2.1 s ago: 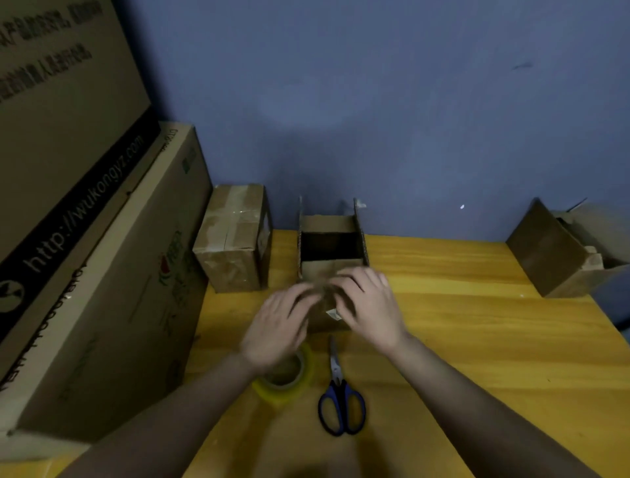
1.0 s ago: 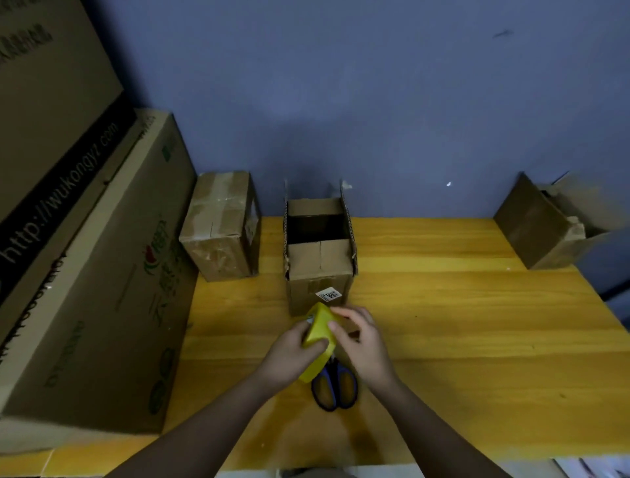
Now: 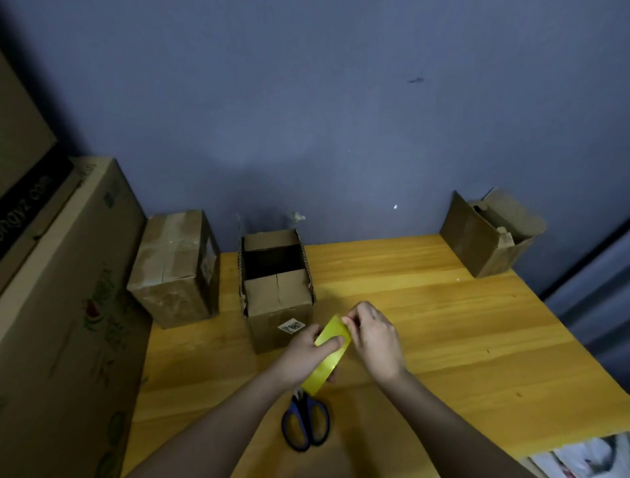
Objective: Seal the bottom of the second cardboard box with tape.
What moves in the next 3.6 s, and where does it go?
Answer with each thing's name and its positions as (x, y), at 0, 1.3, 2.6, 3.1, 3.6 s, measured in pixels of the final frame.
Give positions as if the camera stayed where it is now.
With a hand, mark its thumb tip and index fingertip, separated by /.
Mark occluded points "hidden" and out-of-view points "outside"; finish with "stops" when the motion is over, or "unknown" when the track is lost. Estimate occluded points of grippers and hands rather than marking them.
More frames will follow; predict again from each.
yellow tape roll: (327, 355) (318, 348) (335, 357) (337, 363) (337, 354)
left hand: (342, 337)/(336, 339) (342, 336)/(332, 336) (357, 337)/(348, 342) (362, 323)/(354, 343) (357, 328)/(353, 344)
right hand: (344, 318)/(353, 321) (337, 311)/(346, 315) (360, 291)/(368, 291) (357, 286)/(366, 290) (358, 283)/(368, 286)

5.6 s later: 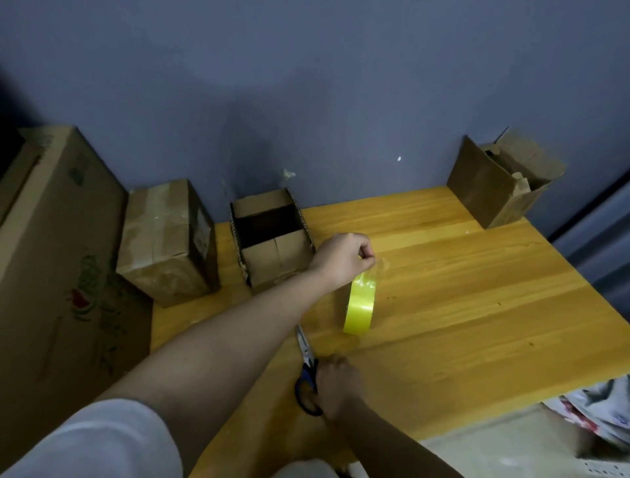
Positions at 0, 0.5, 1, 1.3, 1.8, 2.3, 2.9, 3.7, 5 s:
blue-handled scissors: (310, 371) (355, 368) (441, 311) (417, 301) (410, 290) (404, 282) (397, 287) (402, 296) (427, 296)
cut strip of clear tape: hidden hidden hidden hidden hidden hidden (364, 266) (355, 230) (362, 239)
left hand: (372, 258)/(368, 259) (371, 259)/(365, 261) (373, 258)/(367, 259) (373, 259)/(367, 259) (368, 260)/(365, 260) (368, 262)/(367, 261) (365, 258)/(363, 258) (359, 250)/(360, 232) (356, 307)/(358, 236)
right hand: (309, 389)/(324, 378) (368, 374)/(364, 349) (429, 328)/(450, 307) (408, 319)/(425, 292) (403, 307)/(416, 279) (399, 299)/(409, 268) (397, 301)/(413, 278) (401, 304)/(416, 287) (423, 309)/(445, 299)

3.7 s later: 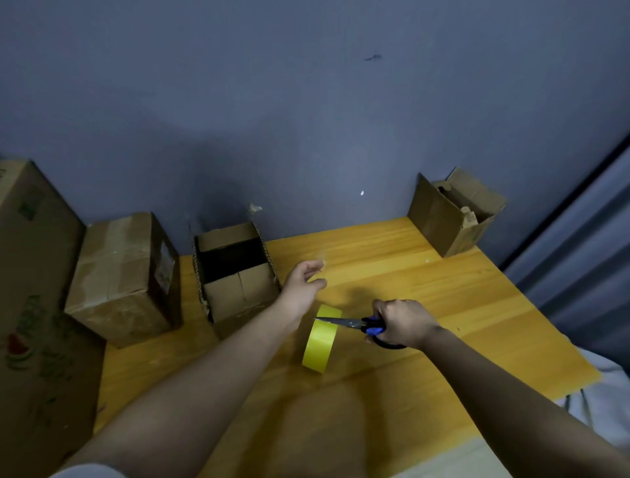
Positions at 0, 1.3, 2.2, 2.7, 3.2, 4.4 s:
yellow tape roll: (322, 339) (323, 334) (324, 347) (325, 356) stops
blue-handled scissors: (365, 326) (390, 324) (369, 365) (366, 378) stops
cut strip of clear tape: (319, 262) (326, 271) (355, 309) (354, 302) (320, 254) (232, 247)
left hand: (323, 282)/(324, 264) (322, 339)/(322, 268) (344, 375)/(350, 310) (346, 320)/(356, 304) (312, 255)/(312, 249) (245, 264)/(225, 224)
right hand: (365, 334)/(379, 316) (388, 338)/(407, 326) (373, 365)/(378, 353) (371, 307)/(377, 306) (333, 259)/(334, 239) (239, 248)/(245, 236)

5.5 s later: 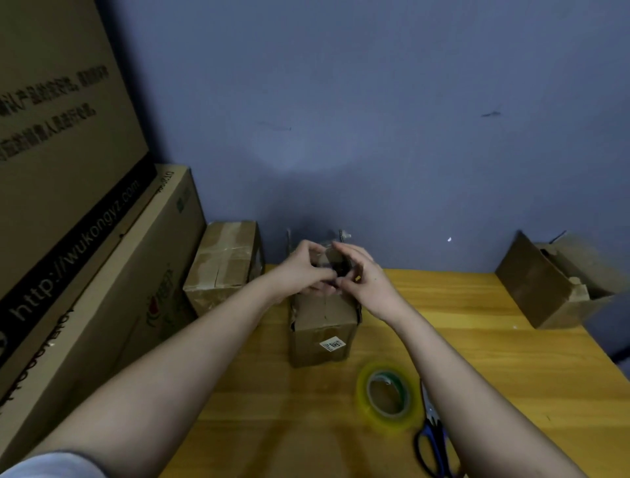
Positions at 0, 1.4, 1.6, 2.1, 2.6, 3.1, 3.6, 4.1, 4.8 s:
cut strip of clear tape: (332, 264) (331, 287) stops
left hand: (338, 277)/(327, 251) (322, 285)/(333, 287) (323, 285)/(332, 289) (327, 285)/(334, 289) (325, 288)/(334, 292) (324, 286)/(332, 288) (323, 285)/(333, 289) (326, 279)/(334, 289) (341, 293)/(333, 295)
right hand: (339, 279)/(332, 243) (336, 312)/(330, 271) (337, 315)/(333, 273) (334, 309)/(334, 269) (332, 311)/(333, 271) (332, 315)/(332, 273) (329, 315)/(334, 274) (328, 315)/(333, 275) (326, 319)/(336, 277)

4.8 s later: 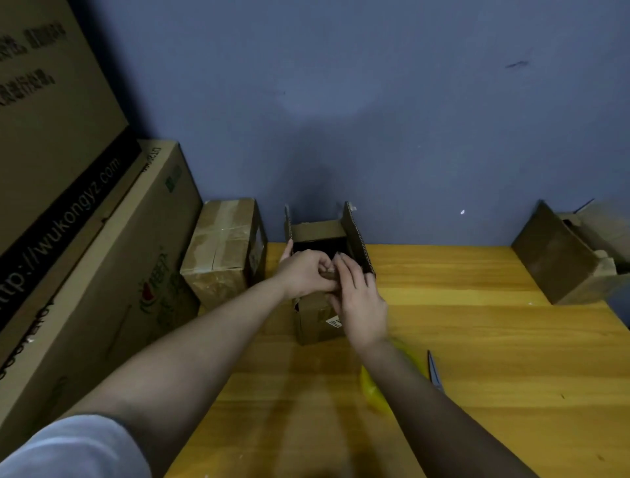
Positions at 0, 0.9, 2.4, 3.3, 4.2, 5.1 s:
left hand: (343, 275)/(335, 277) (332, 275)/(337, 250) (328, 277)/(327, 272) (325, 276)/(330, 272) (324, 279)/(326, 272) (324, 283)/(330, 269)
right hand: (329, 302)/(338, 258) (337, 286)/(348, 258) (338, 276)/(348, 270) (335, 266)/(342, 264) (330, 266)/(338, 271) (333, 267)/(349, 252)

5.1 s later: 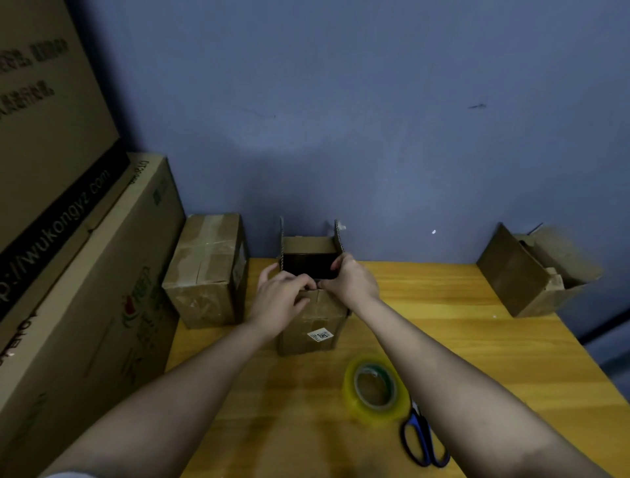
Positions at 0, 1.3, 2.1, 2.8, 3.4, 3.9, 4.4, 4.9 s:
left hand: (310, 296)/(316, 282) (308, 296)/(314, 282) (307, 296)/(313, 283) (310, 294)/(311, 285) (311, 295)/(312, 288) (317, 300)/(316, 297) (318, 297)/(313, 299) (318, 301)/(309, 303)
right hand: (319, 281)/(334, 267) (325, 269)/(335, 272) (321, 293)/(319, 280) (319, 290)/(321, 282) (326, 292)/(325, 289) (332, 304)/(341, 296) (322, 295)/(324, 294) (321, 305)/(328, 298)

